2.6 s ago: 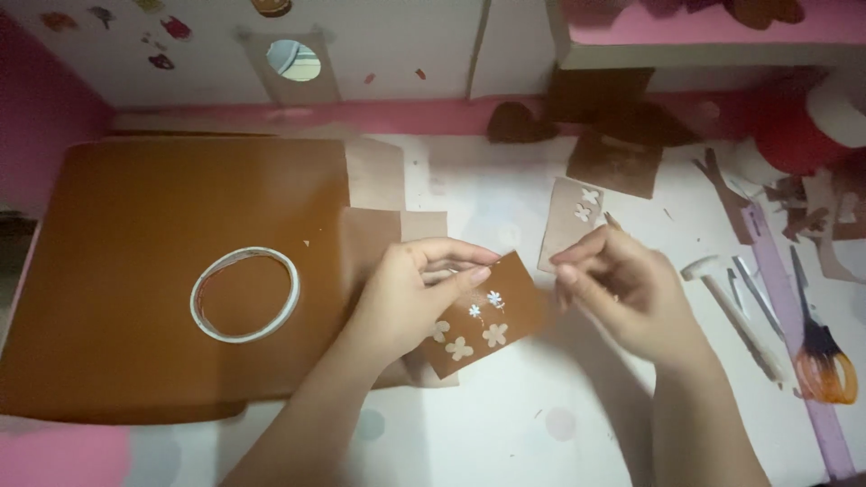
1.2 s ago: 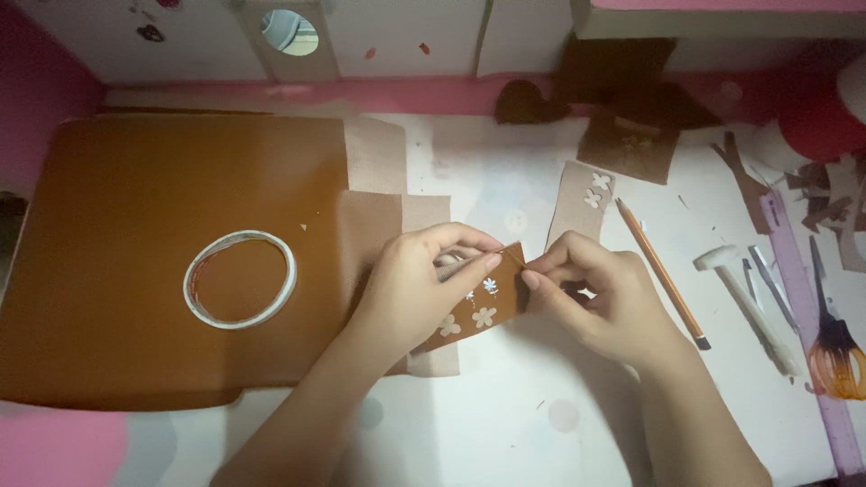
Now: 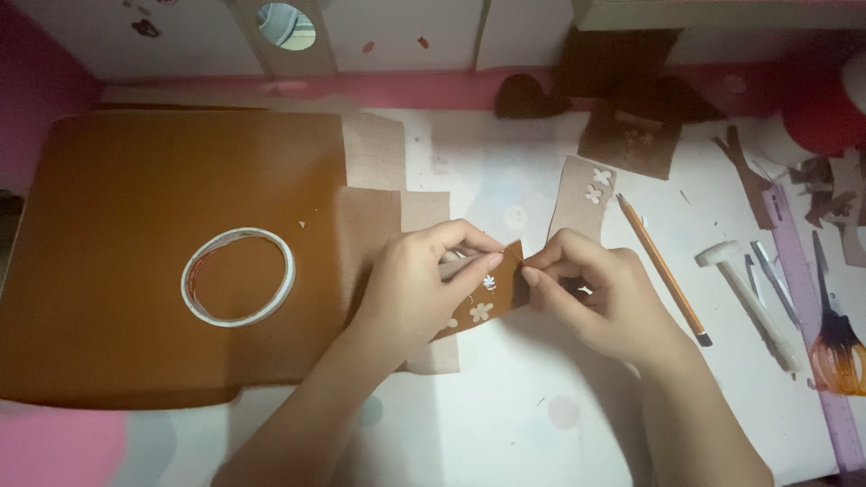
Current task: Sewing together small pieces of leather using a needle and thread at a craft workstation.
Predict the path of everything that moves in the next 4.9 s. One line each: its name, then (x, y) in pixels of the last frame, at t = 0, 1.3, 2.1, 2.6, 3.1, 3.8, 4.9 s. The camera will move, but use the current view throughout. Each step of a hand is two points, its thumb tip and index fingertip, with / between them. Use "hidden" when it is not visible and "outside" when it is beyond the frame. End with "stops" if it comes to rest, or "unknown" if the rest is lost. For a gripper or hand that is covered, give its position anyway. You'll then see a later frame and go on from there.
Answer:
brown leather piece with flower decorations: (480, 295) (515, 255) (525, 267) (537, 299) (510, 340) (509, 331) (480, 289)
needle with white thread: (521, 264) (559, 257) (559, 289) (553, 295) (549, 283) (539, 266) (604, 228)
left hand: (486, 266)/(492, 262) (522, 266)/(521, 268) (544, 296)/(540, 294) (534, 294)/(535, 292) (533, 301)/(541, 288) (528, 283)/(529, 277) (485, 261)/(482, 256)
right hand: (531, 276)/(532, 271) (572, 266)/(584, 257) (576, 276)/(574, 289) (577, 279)/(572, 279) (550, 279)/(558, 279) (551, 273)/(544, 269) (683, 224)/(723, 225)

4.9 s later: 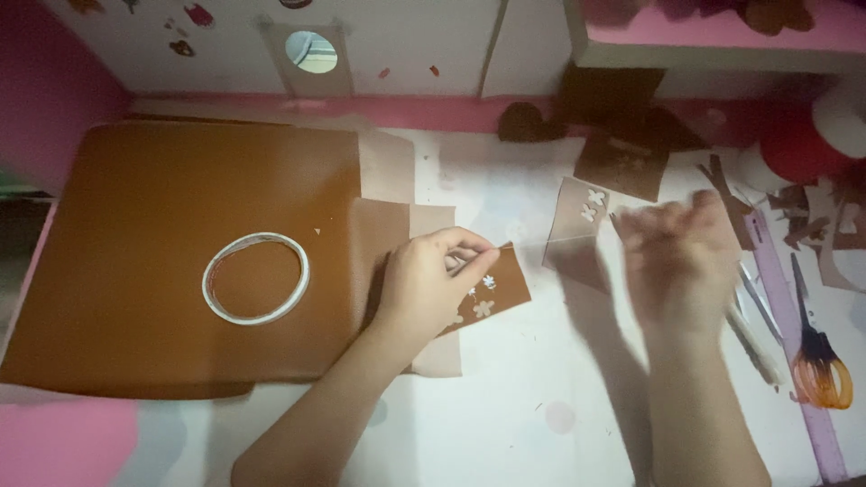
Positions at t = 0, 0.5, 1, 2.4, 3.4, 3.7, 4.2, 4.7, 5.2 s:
brown leather piece with flower decorations: (483, 289) (449, 263) (452, 263) (500, 275) (506, 266) (503, 276) (507, 275) (523, 312) (526, 355)
needle with white thread: (595, 237) (621, 246) (643, 254) (519, 256) (519, 259) (515, 255) (520, 253) (549, 276) (657, 269)
left hand: (488, 263)/(484, 259) (443, 229)/(442, 224) (452, 227)/(454, 217) (501, 257)/(508, 254) (499, 250)/(503, 247) (500, 261)/(504, 255) (506, 258)/(513, 251) (527, 296)/(530, 286) (545, 323)/(554, 316)

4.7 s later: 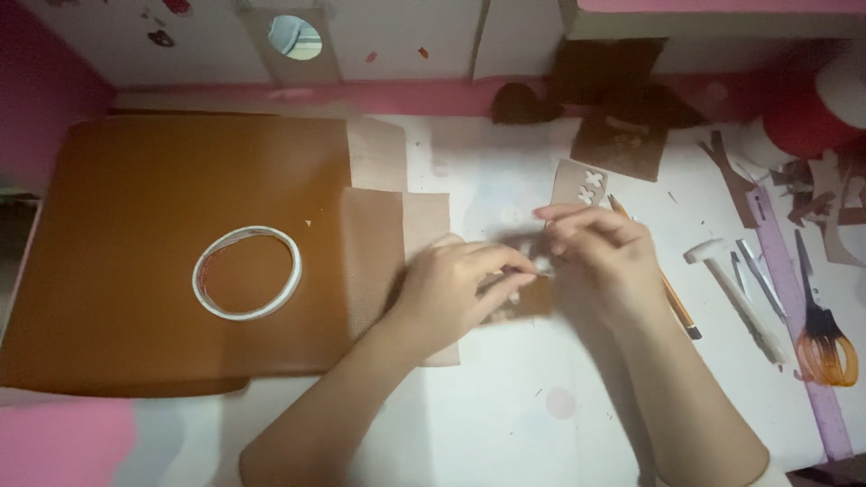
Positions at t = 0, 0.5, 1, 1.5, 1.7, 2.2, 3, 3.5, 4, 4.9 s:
brown leather piece with flower decorations: (517, 299) (521, 342) (501, 346) (503, 316) (486, 298) (483, 288) (485, 290) (487, 289) (510, 281) (516, 252)
needle with white thread: (544, 261) (655, 251) (701, 245) (696, 240) (591, 228) (524, 261) (522, 256) (524, 258) (522, 258) (547, 248)
left hand: (521, 282)/(524, 272) (539, 309)/(549, 302) (515, 294)/(531, 276) (515, 279)/(525, 260) (500, 264)/(506, 250) (495, 250)/(502, 238) (496, 250)/(503, 242) (494, 256)/(502, 249) (506, 260)/(519, 258) (509, 250)/(514, 260)
right hand: (571, 228)/(561, 233) (726, 173)/(723, 177) (778, 181)/(784, 181) (737, 187)/(739, 171) (626, 202)/(622, 188) (532, 275)/(530, 271) (535, 265)/(532, 260) (533, 264)/(530, 265) (533, 264)/(525, 261) (563, 258)/(571, 246)

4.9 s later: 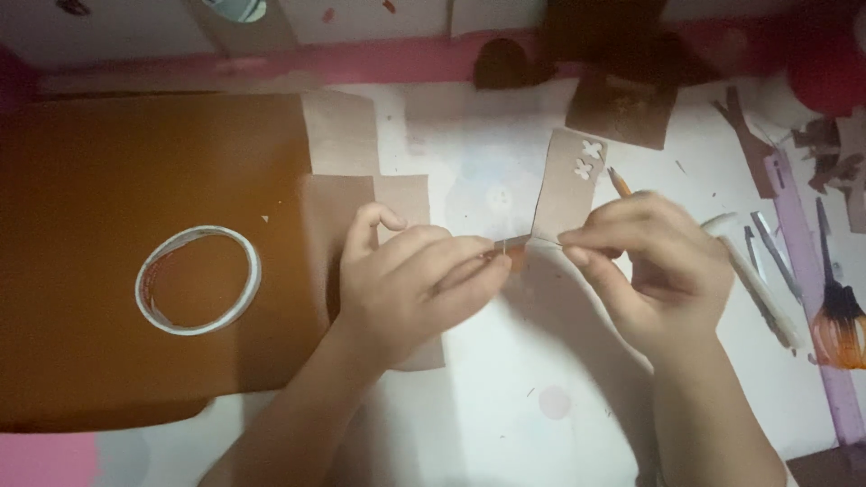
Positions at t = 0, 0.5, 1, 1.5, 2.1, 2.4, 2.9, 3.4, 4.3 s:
brown leather piece with flower decorations: (509, 252) (514, 251) (522, 269) (484, 345) (490, 343) (488, 339) (489, 339) (494, 330) (490, 316)
needle with white thread: (547, 242) (536, 267) (540, 270) (538, 279) (533, 269) (529, 260) (532, 268) (530, 255) (519, 240)
left hand: (502, 248)/(506, 261) (515, 254)/(512, 274) (516, 267)/(520, 271) (517, 296)/(525, 289) (520, 291)/(526, 279) (516, 279)/(520, 275) (519, 282)/(519, 278) (516, 274)/(517, 266) (509, 260)/(511, 256)
right hand: (566, 253)/(575, 240) (566, 258)/(563, 258) (576, 257)/(562, 258) (548, 270)/(551, 270) (536, 276)/(541, 276) (529, 277)/(527, 263) (528, 261)/(534, 265) (530, 266)/(533, 260) (521, 250)/(521, 250)

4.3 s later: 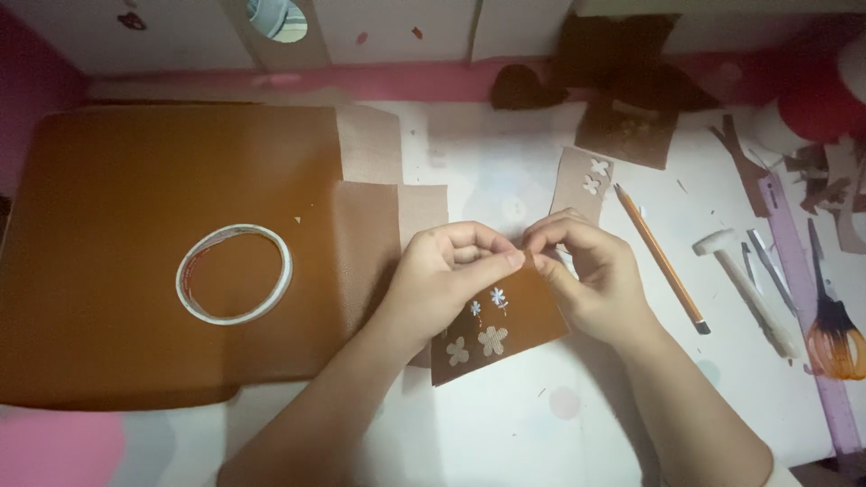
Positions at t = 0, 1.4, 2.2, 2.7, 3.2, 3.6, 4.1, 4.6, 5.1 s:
brown leather piece with flower decorations: (497, 317) (503, 293) (522, 255) (523, 255) (528, 274) (531, 281) (534, 287) (556, 306) (560, 301)
needle with white thread: (524, 246) (548, 259) (558, 260) (540, 254) (540, 281) (555, 272) (563, 270) (609, 264) (627, 248)
left hand: (515, 263)/(516, 260) (518, 272)/(514, 258) (518, 253)/(512, 258) (516, 255)/(513, 254) (517, 268)/(522, 280) (520, 282)/(526, 286) (528, 287)/(530, 297) (542, 309)/(541, 321) (543, 310)/(545, 319)
right hand: (525, 255)/(525, 255) (616, 214)/(617, 172) (616, 231)/(606, 202) (578, 277)/(575, 207) (545, 289)/(545, 277) (565, 247)/(564, 244) (582, 227)/(572, 230) (671, 176)/(665, 229) (728, 156)/(711, 183)

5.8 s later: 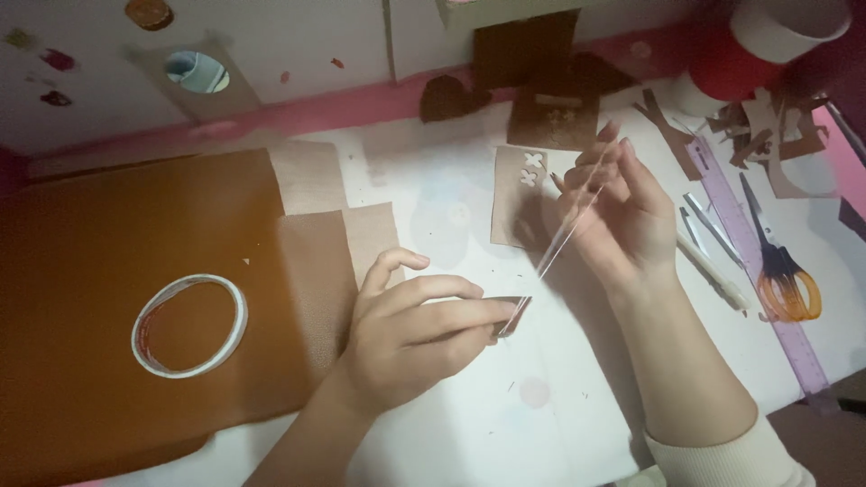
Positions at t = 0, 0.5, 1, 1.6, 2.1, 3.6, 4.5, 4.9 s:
brown leather piece with flower decorations: (509, 311) (513, 332) (501, 335) (498, 347) (504, 353) (467, 303) (445, 320) (443, 316)
needle with white thread: (566, 233) (554, 248) (520, 270) (508, 292) (517, 294) (468, 247) (467, 253) (470, 267)
left hand: (495, 320)/(489, 341) (509, 322)/(498, 348) (498, 330)/(514, 324) (479, 333)/(519, 322) (476, 335)/(525, 323) (459, 283)/(444, 287) (449, 283)/(438, 286) (446, 274)/(435, 282)
right hand: (627, 150)/(617, 125) (583, 175)/(586, 133) (549, 228)/(521, 206) (516, 301)/(522, 307) (520, 271)/(518, 281) (517, 242)/(521, 229) (510, 253)/(514, 246) (528, 242)/(538, 236)

